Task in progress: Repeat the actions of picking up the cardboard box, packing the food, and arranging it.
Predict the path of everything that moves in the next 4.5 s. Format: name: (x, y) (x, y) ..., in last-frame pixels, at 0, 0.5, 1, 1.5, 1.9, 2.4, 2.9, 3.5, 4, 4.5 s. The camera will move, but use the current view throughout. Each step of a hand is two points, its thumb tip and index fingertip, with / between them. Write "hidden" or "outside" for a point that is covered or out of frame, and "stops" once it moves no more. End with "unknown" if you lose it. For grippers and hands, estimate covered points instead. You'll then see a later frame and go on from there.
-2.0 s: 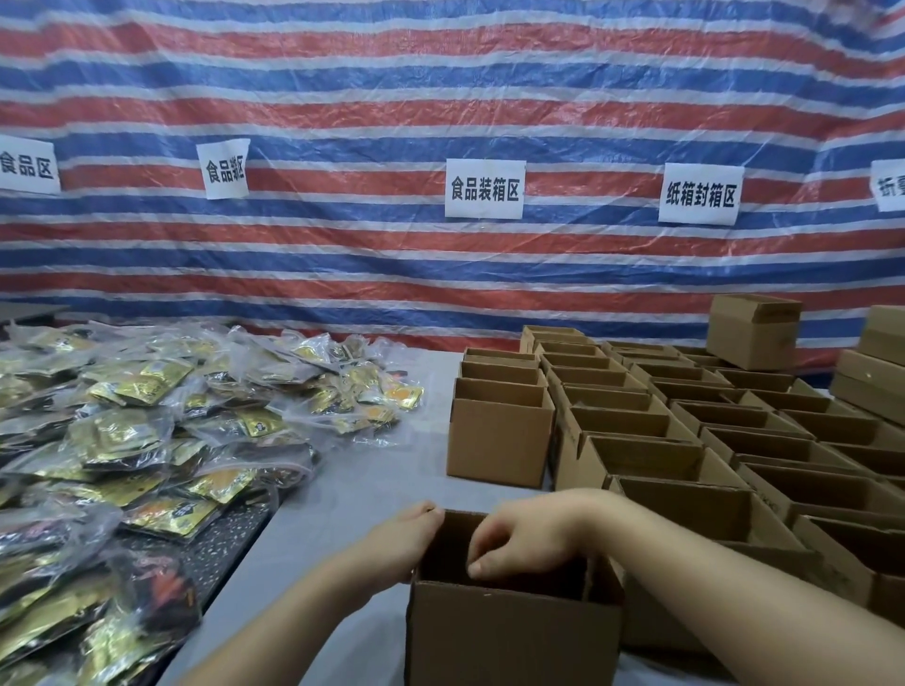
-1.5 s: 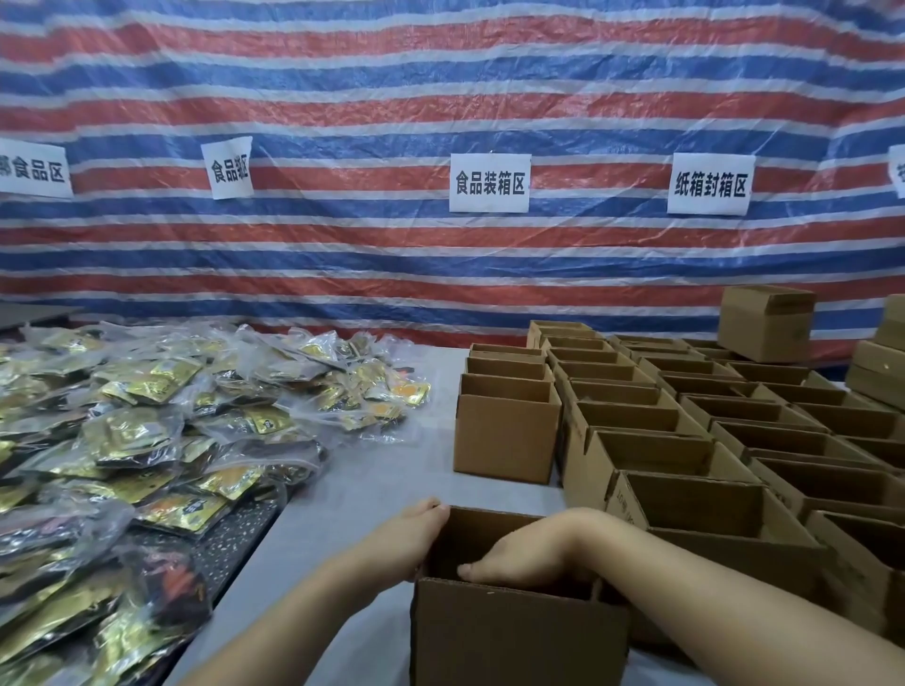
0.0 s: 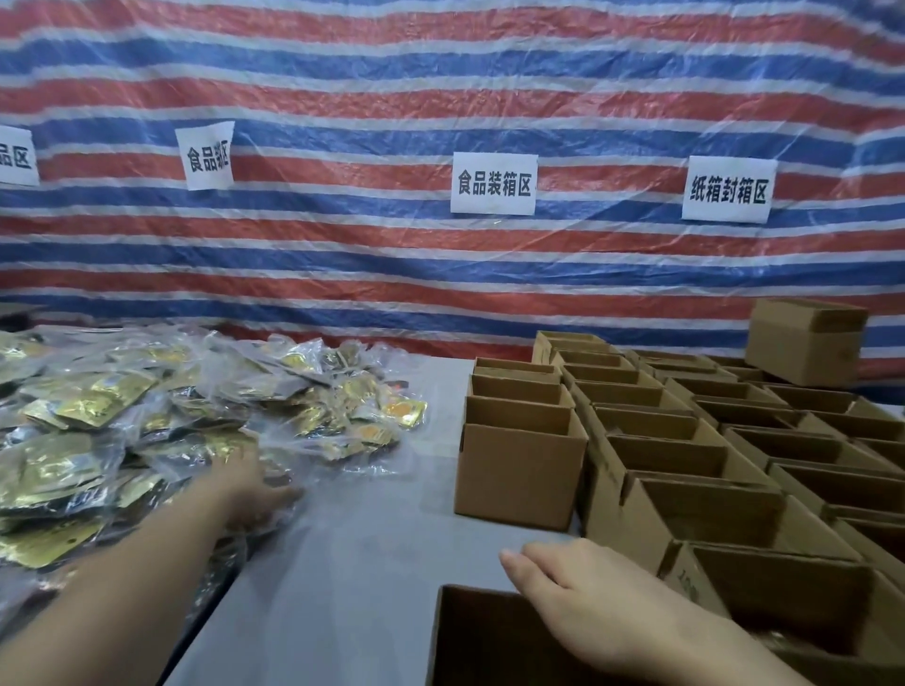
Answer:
open cardboard box: (537, 653) (537, 653) (537, 653) (537, 653) (537, 653) (537, 653) (537, 653) (537, 653) (537, 653) outside
clear bag of gold snack packets: (240, 488) (253, 514) (242, 515) (219, 548) (168, 583) (248, 478) (622, 457) (683, 447) (708, 455) (551, 634)
left hand: (305, 485)/(249, 438) (299, 491)/(267, 471) (275, 480)/(252, 492) (276, 544)/(245, 512) (220, 559)/(194, 559) (283, 481)/(246, 454) (576, 360)/(590, 407) (603, 423)/(614, 509) (540, 452)/(555, 512) (447, 590)/(478, 608)
right hand: (492, 540)/(519, 595) (485, 557)/(517, 615) (486, 560)/(519, 618) (484, 560)/(514, 617) (483, 557)/(510, 613) (493, 541)/(498, 580) (626, 377)/(531, 388) (671, 391)/(610, 382) (666, 456)/(617, 386) outside/(531, 650)

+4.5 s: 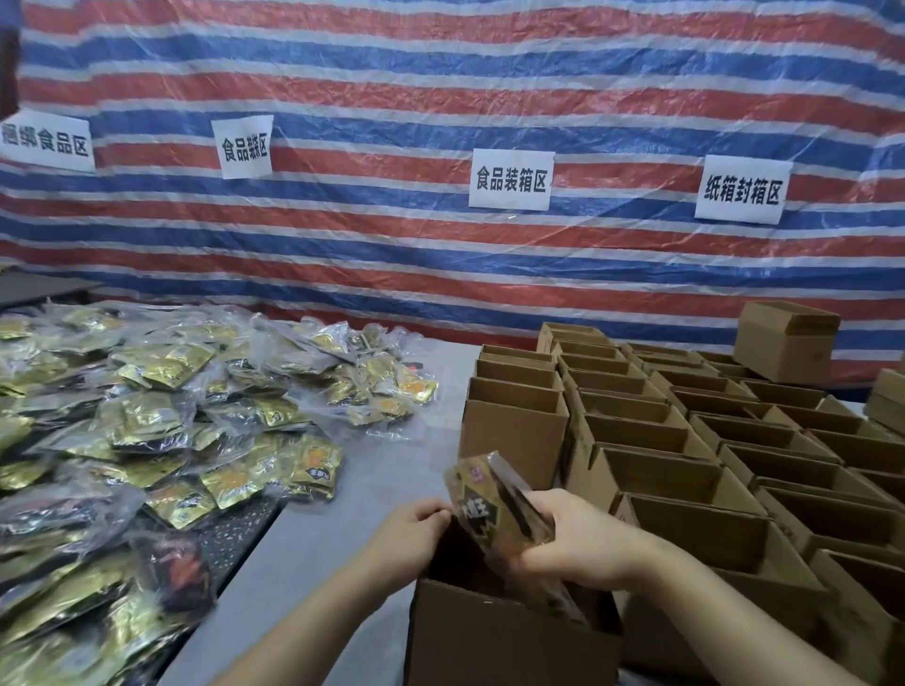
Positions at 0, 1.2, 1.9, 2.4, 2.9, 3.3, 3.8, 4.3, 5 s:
open cardboard box: (512, 622) (517, 652) (514, 646) (510, 620) (509, 480) (513, 453) (513, 443) stops
clear bag of gold snack packets: (506, 526) (481, 597) (491, 587) (499, 579) hidden hidden hidden hidden hidden
left hand: (444, 511)/(466, 525) (447, 509)/(463, 539) (455, 507)/(463, 531) (439, 506)/(451, 534) (467, 416)/(468, 435) (472, 402)/(480, 419) (473, 391)/(475, 407) (523, 370)/(520, 374) (713, 336)/(699, 324)
right hand: (504, 563)/(495, 540) (526, 648)/(520, 650) (472, 563)/(492, 594) (510, 623)/(514, 498) (527, 492)/(546, 423) (530, 466)/(546, 405) (528, 453)/(544, 400) (571, 403)/(578, 408) (776, 333)/(787, 327)

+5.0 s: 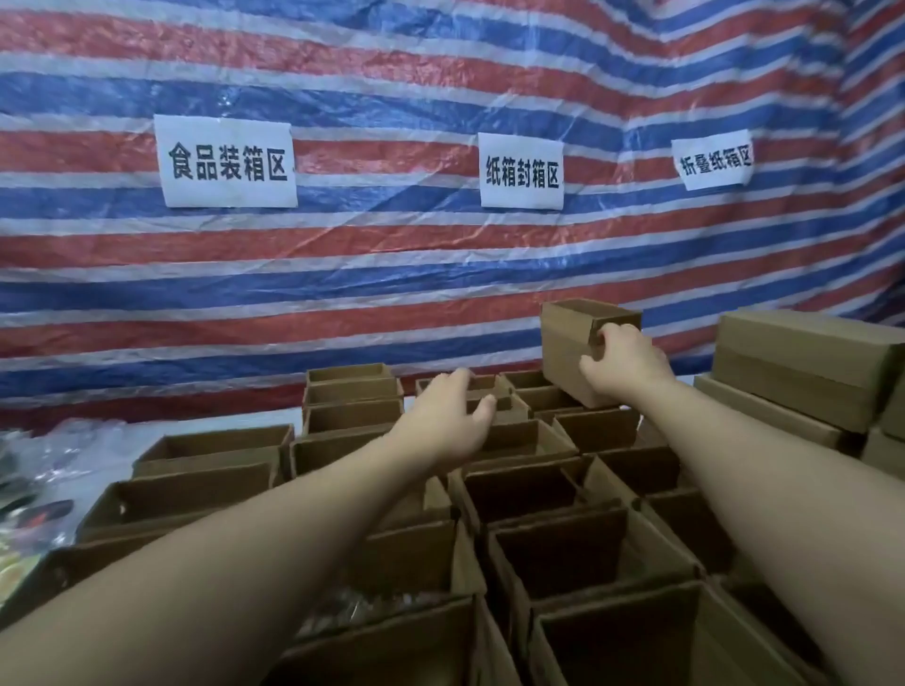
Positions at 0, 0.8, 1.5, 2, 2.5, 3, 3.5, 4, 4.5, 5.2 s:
right hand: (579, 359)/(591, 347) (566, 348)/(560, 326) unknown

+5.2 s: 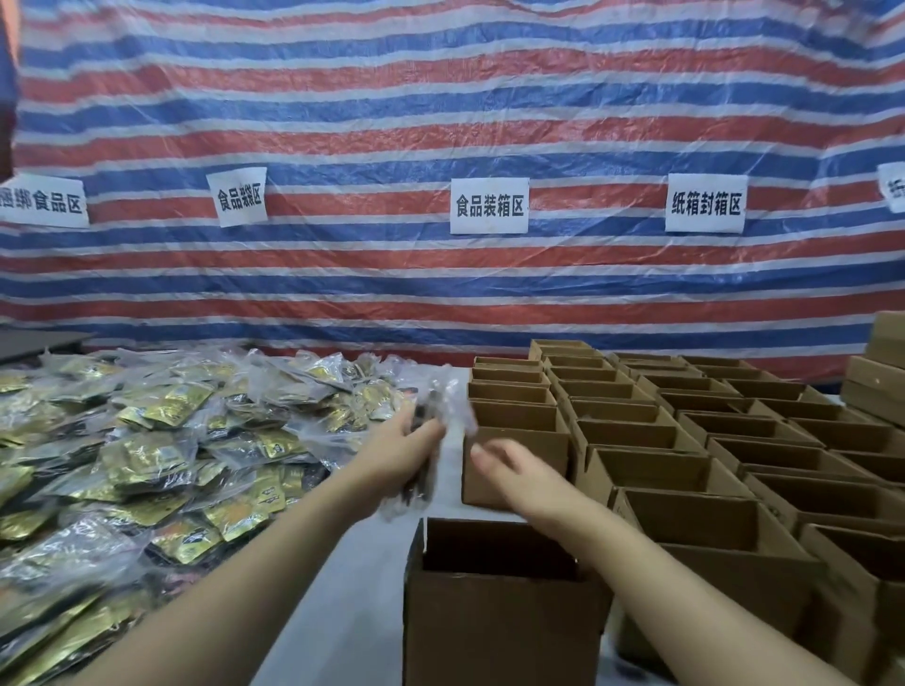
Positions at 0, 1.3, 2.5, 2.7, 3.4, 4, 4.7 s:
open cardboard box: (503, 611) (503, 632) (511, 654) (510, 649) (511, 637) stops
clear bag of gold snack packets: (421, 441) (499, 559) hidden hidden hidden hidden hidden
left hand: (443, 427)/(441, 440) (450, 534)/(459, 561) (445, 518)/(453, 541) (443, 517)/(453, 549) (321, 463)/(318, 484) (288, 521)/(261, 519) (254, 538)/(255, 529)
right hand: (460, 445)/(477, 442) (478, 569)/(482, 580) unknown

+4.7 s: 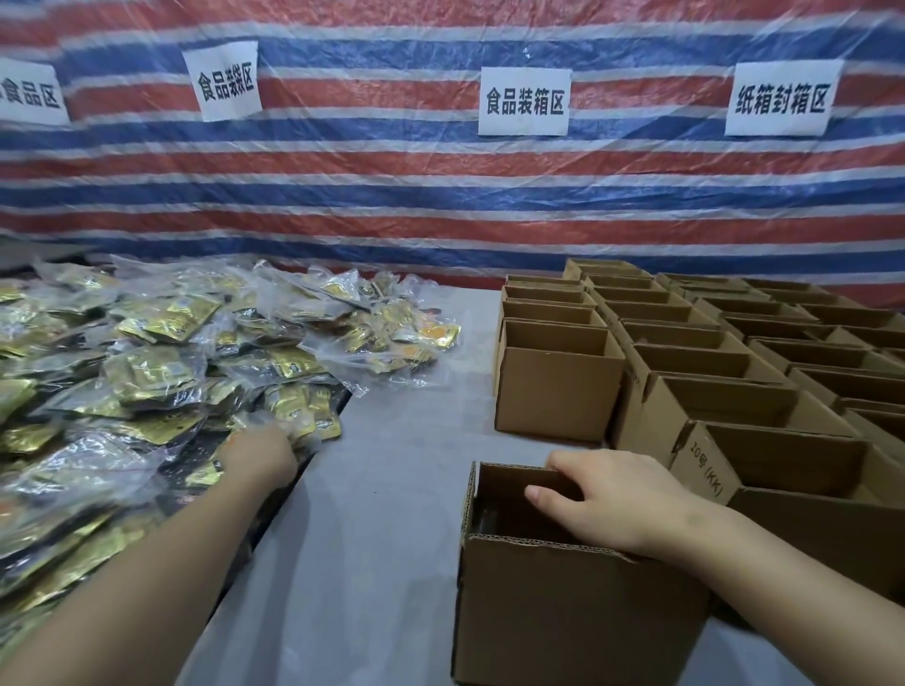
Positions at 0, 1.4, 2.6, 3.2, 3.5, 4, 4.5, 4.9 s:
clear bag of gold snack packets: (233, 460) (810, 350) (678, 536) hidden hidden hidden hidden hidden
left hand: (273, 459)/(274, 450) (618, 266)/(667, 328) (487, 449)/(506, 490) (493, 453)/(507, 497) (492, 450)/(505, 488) (493, 450)/(504, 487) (498, 450)/(513, 491) (498, 489)/(508, 513)
right hand: (520, 483)/(555, 493) (726, 296)/(616, 298) (585, 547)/(587, 548) (563, 559)/(547, 560) (537, 567)/(557, 597) (541, 523)/(571, 565) (561, 493)/(578, 492) (593, 572)/(614, 457)

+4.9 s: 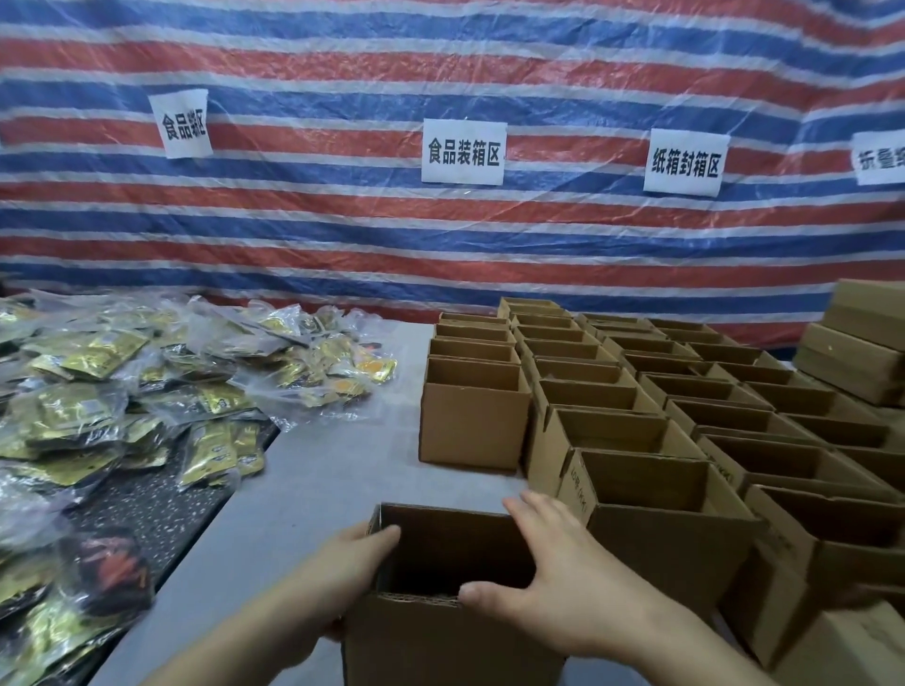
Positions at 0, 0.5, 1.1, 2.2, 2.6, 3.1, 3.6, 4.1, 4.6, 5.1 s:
open cardboard box: (452, 608) (459, 534) (464, 458) (469, 428) stops
open cardboard box: (851, 639) (851, 639) (851, 639) (851, 639) (851, 639) (851, 639) outside outside (480, 658) (451, 604)
left hand: (394, 514)/(405, 536) (395, 445)/(400, 470) (416, 411)/(424, 420) (442, 342)/(415, 338) (527, 379)/(528, 387) (709, 484)/(704, 472) outside outside/(762, 585) (448, 669)/(433, 553) (420, 625)/(389, 513)
right hand: (458, 582)/(499, 480) (469, 538)/(491, 430) (474, 464)/(495, 381) (473, 409)/(498, 348) (572, 406)/(579, 409) (709, 455)/(700, 453) outside (782, 667)/outside (429, 565)/(440, 601) (465, 515)/(477, 481)

